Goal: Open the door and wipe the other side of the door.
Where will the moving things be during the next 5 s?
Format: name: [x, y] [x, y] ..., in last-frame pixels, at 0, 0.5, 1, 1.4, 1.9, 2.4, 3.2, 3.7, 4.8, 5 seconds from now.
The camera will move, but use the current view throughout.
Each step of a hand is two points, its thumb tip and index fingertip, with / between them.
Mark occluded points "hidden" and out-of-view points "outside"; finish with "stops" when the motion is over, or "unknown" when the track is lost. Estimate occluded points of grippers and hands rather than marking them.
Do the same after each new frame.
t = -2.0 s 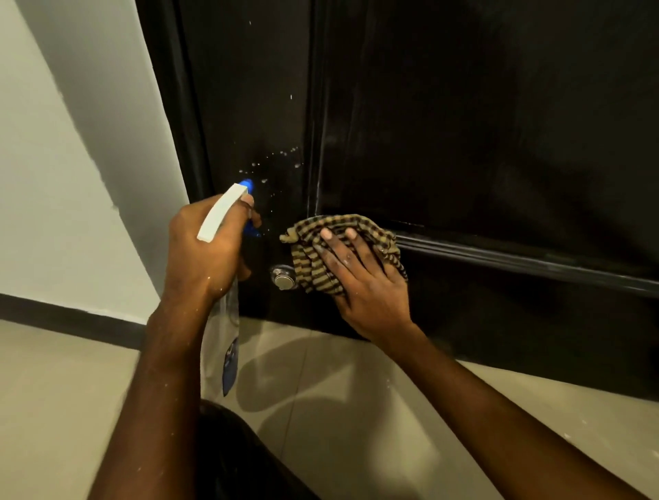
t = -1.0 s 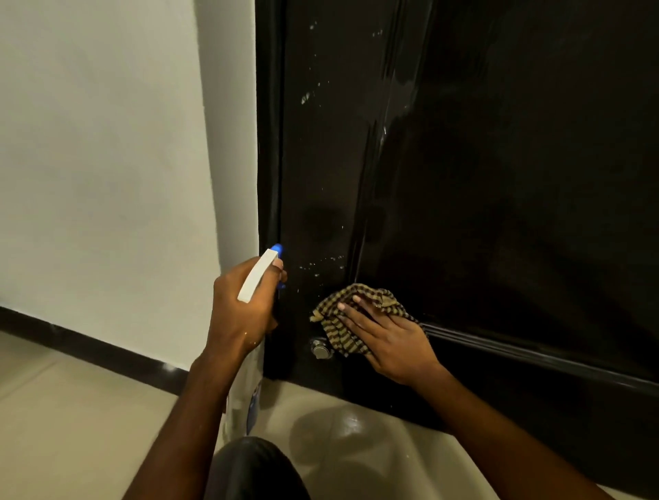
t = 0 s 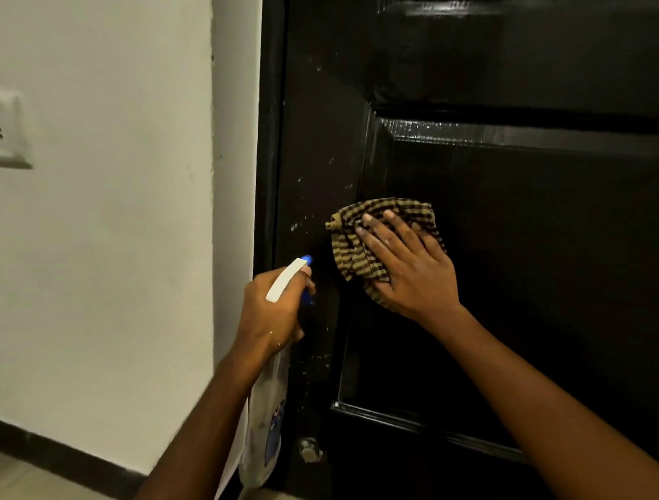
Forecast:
clear spray bottle with white and blue trigger: [272, 376] [277, 344] [249, 315] [211, 309] [203, 308] [237, 315] [275, 321] [297, 380] [220, 412] [229, 426]
checkered cloth: [385, 245] [388, 241] [387, 120] [309, 177] [318, 104] [386, 151] [466, 179] [455, 229] [321, 274] [333, 221]
left hand: [300, 268]/[311, 283] [307, 232]/[319, 251] [275, 183]/[290, 216] [226, 173]/[248, 205] [217, 179]/[240, 207] [255, 183]/[275, 210] [298, 192]/[312, 218] [318, 235]/[332, 260] [237, 297]/[252, 308] [244, 317]/[251, 319]
right hand: [365, 267]/[367, 224] [379, 260]/[372, 224] [361, 131]/[370, 75] [297, 202]/[286, 160] [287, 131]/[294, 86] [360, 170]/[371, 120] [431, 201]/[456, 148] [427, 251]/[428, 204] [323, 297]/[301, 266] [310, 245]/[306, 204]

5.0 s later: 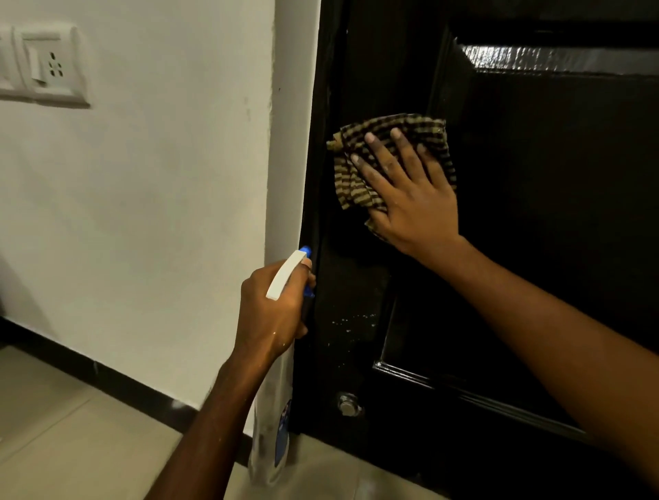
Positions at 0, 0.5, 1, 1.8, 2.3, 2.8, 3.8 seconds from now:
clear spray bottle with white and blue trigger: [280, 371] [283, 412] [272, 423] [268, 424] [270, 427] [279, 426] [327, 439]
checkered cloth: [393, 170] [407, 279] [360, 263] [337, 346] [352, 437] [383, 454] [404, 455]
left hand: [296, 266]/[301, 270] [319, 325]/[320, 324] [298, 342]/[294, 337] [287, 338]/[285, 333] [291, 346]/[295, 344] [300, 343]/[304, 345] [360, 359]/[361, 372]
right hand: [366, 196]/[364, 150] [393, 301]/[384, 260] [340, 294]/[337, 250] [323, 372]/[317, 335] [346, 487]/[341, 447] [369, 474]/[357, 432] [408, 488]/[396, 441]

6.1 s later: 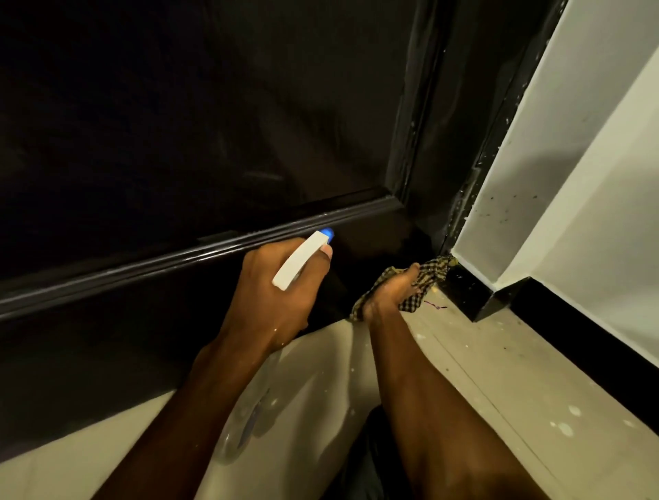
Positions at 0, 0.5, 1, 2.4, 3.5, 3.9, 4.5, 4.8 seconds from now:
clear spray bottle with white and blue trigger: [270, 353] [283, 326] [291, 317] outside hidden hidden [406, 286] [374, 263]
checkered cloth: hidden hidden [440, 211] outside [416, 17] [482, 97] [564, 194] [465, 251]
left hand: [325, 244]/[318, 273] [339, 219]/[335, 251] [346, 210]/[343, 243] unknown

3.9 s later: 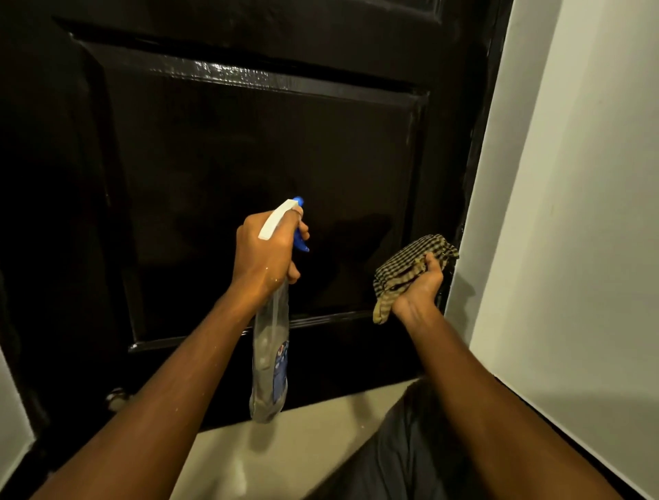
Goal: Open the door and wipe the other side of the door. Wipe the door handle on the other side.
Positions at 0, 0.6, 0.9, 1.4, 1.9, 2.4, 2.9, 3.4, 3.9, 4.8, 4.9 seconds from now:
clear spray bottle with white and blue trigger: [273, 314] [379, 325] [374, 330] [409, 196] outside hidden hidden hidden hidden hidden hidden
checkered cloth: [409, 270] [457, 307] [429, 339] [468, 251] outside outside outside outside outside outside outside
left hand: [294, 206]/[307, 235] [405, 253]/[410, 275] [402, 277]/[405, 291] [416, 159]/[423, 176] outside outside unknown
right hand: [426, 252]/[405, 248] [463, 288]/[446, 294] [418, 323]/[421, 339] [452, 234]/[454, 258] outside outside outside outside outside outside outside

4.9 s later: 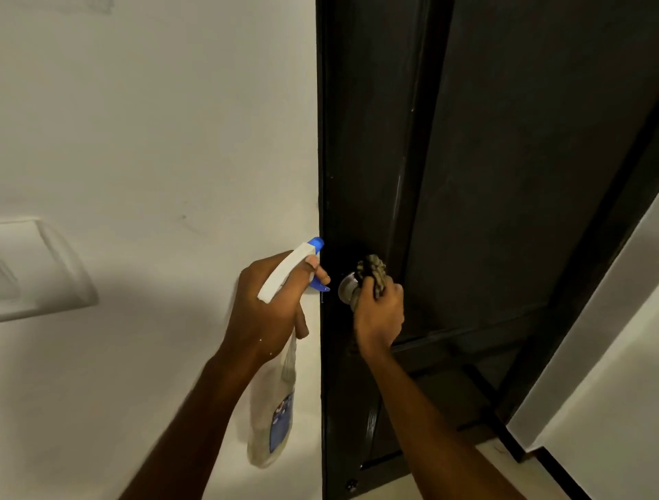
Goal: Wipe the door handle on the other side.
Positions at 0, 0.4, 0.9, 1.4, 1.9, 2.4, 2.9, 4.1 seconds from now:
clear spray bottle with white and blue trigger: [277, 361] [278, 340] [286, 342] stops
checkered cloth: [372, 276] [355, 285] [362, 295] [361, 282] [367, 314] [362, 279] [364, 298] [394, 285]
left hand: [305, 267]/[313, 274] [313, 246]/[328, 260] [306, 250]/[321, 271] [309, 252]/[319, 268] [301, 254]/[318, 272] [297, 255]/[308, 262] [309, 254]/[316, 267] [303, 253]/[309, 273]
right hand: [370, 277]/[375, 279] [339, 293]/[352, 284] [331, 321]/[342, 300] [344, 287]/[349, 279] [386, 283]/[374, 283] [353, 282]/[361, 281] [332, 325]/[344, 309] [387, 293]/[387, 279]

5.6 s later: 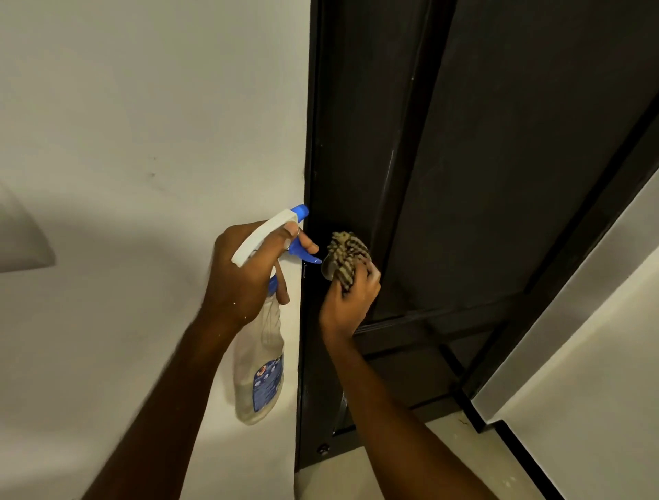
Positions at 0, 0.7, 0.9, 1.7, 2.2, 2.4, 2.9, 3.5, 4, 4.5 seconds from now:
clear spray bottle with white and blue trigger: [263, 320] [233, 426] [242, 427] [204, 489] outside outside outside [223, 473] [234, 497] [222, 493]
checkered cloth: [347, 260] [362, 359] [344, 362] [270, 392] [256, 416] [248, 428] [263, 406] [291, 384] [302, 404] [290, 403]
dark wooden door with silver knob: [453, 196] [453, 196] [453, 196] [453, 196] [468, 224] [483, 236] [494, 236] [469, 228] stops
left hand: [285, 223]/[299, 246] [279, 336]/[272, 337] [288, 359]/[280, 349] [265, 375]/[254, 356] [232, 398]/[225, 366] [231, 406]/[223, 382] [248, 387]/[239, 362] [273, 362]/[255, 332] [282, 374]/[264, 349] [276, 379]/[259, 346]
right hand: [337, 274]/[347, 258] [380, 334]/[357, 328] [367, 332]/[340, 325] [331, 287]/[363, 264] [340, 276]/[358, 281] [342, 325]/[371, 302] [367, 338]/[382, 320] [324, 277]/[340, 252] [321, 280]/[343, 257] [321, 279]/[347, 257]

